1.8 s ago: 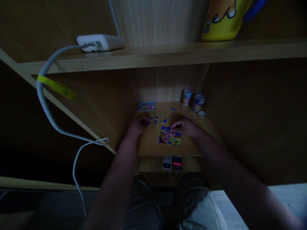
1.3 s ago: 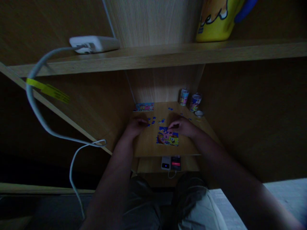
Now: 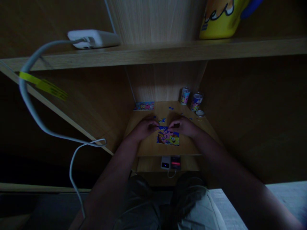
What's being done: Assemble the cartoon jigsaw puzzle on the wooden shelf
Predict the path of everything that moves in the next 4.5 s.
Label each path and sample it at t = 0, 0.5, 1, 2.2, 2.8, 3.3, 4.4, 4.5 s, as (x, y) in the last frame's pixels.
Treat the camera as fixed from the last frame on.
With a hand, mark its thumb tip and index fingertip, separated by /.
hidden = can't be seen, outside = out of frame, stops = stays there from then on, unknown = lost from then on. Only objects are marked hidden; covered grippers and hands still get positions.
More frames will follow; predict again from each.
left hand: (159, 128)/(159, 128) (153, 120)/(155, 119) (148, 120)/(151, 120) (150, 122)/(154, 120) (153, 121)/(153, 119) (150, 122)/(153, 121) stops
right hand: (167, 131)/(168, 130) (167, 131)/(168, 131) (167, 131)/(168, 131) (185, 108)/(182, 114) (186, 108)/(184, 115) (173, 119)/(178, 123) (173, 122)/(174, 122) (174, 122)/(174, 122)

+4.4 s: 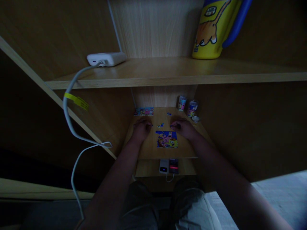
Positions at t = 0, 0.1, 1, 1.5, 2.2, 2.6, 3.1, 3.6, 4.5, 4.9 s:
small blue puzzle piece: (152, 125) (152, 125) (158, 132) (159, 132) (159, 132) (159, 132) (159, 132) hidden hidden hidden
small blue puzzle piece: hidden hidden hidden hidden hidden (152, 126) (156, 126) hidden hidden (159, 126)
left hand: (150, 126)/(151, 126) (149, 126)/(152, 126) (160, 134)/(160, 133) (157, 129)/(159, 129) (150, 125)/(153, 125) (152, 126)/(152, 126) (154, 127)/(155, 127) (166, 134)/(170, 131) (169, 135)/(169, 132) (159, 126)/(159, 126)
right hand: (171, 127)/(172, 127) (172, 127)/(172, 127) (171, 125)/(171, 127) (168, 129)/(168, 130) (167, 133)/(168, 131) (167, 133)/(168, 132) (168, 133)/(167, 131) (174, 131)/(170, 135) stops

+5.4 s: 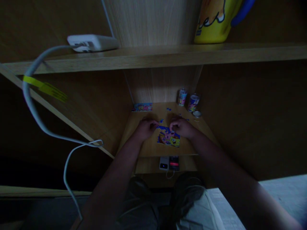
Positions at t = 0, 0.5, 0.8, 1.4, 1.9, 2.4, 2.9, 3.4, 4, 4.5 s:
left hand: (157, 125)/(159, 127) (156, 126)/(159, 128) (157, 126)/(158, 128) (151, 124)/(153, 123) (150, 124)/(153, 122) (152, 127)/(154, 125) stops
right hand: (174, 128)/(170, 132) (173, 128)/(170, 132) (174, 129)/(170, 132) (174, 126)/(170, 130) (173, 127)/(169, 130) (173, 127)/(169, 130) (173, 127)/(169, 130) (174, 127)/(169, 130) (174, 126)/(170, 130) (167, 133)/(168, 129)

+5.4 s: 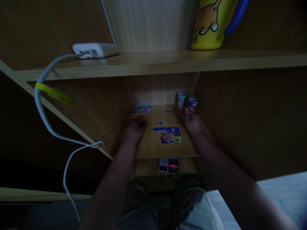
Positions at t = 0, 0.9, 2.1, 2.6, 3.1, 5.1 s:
dark blue puzzle piece: (179, 122) (179, 122) (171, 122) (165, 127) (164, 129) hidden
small blue puzzle piece: (145, 122) (153, 123) (146, 121) hidden hidden (148, 122)
left hand: (146, 124)/(144, 125) (151, 123)/(153, 122) (144, 122)/(146, 122) (159, 129)/(158, 128) (162, 135)/(159, 130) (149, 123)/(147, 125)
right hand: (185, 109)/(181, 117) (183, 111)/(182, 119) (170, 121)/(171, 120) (165, 130)/(166, 129) (164, 132)/(165, 131) (179, 112)/(177, 117)

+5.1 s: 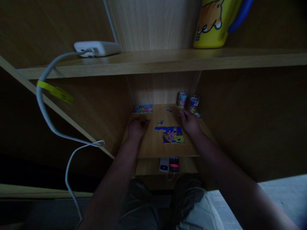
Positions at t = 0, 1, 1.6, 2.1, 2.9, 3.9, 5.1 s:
small blue puzzle piece: (149, 121) (158, 125) (159, 127) (160, 128) (160, 126) (160, 129) (161, 131)
left hand: (150, 123)/(148, 124) (159, 126)/(160, 126) (160, 127)/(161, 126) (160, 129)/(162, 128) (160, 126)/(160, 125) (160, 127)/(162, 128) (162, 131)/(163, 131)

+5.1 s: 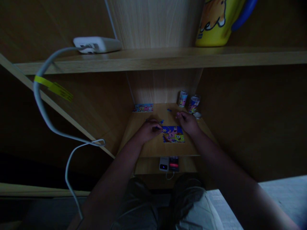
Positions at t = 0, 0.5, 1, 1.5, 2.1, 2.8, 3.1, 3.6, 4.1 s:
blue patterned puzzle piece: hidden hidden (148, 120) (148, 120) (150, 121) (155, 120) (155, 122) (160, 126) (162, 134)
left hand: (163, 130)/(163, 131) (145, 120)/(148, 119) (144, 122)/(145, 120) unknown
right hand: (177, 113)/(176, 119) (184, 109)/(182, 115) (190, 107)/(186, 113) (193, 107)/(187, 112) (199, 105)/(190, 112) (196, 106)/(188, 114) (195, 106)/(188, 115) (182, 111)/(180, 121) (181, 112)/(179, 121)

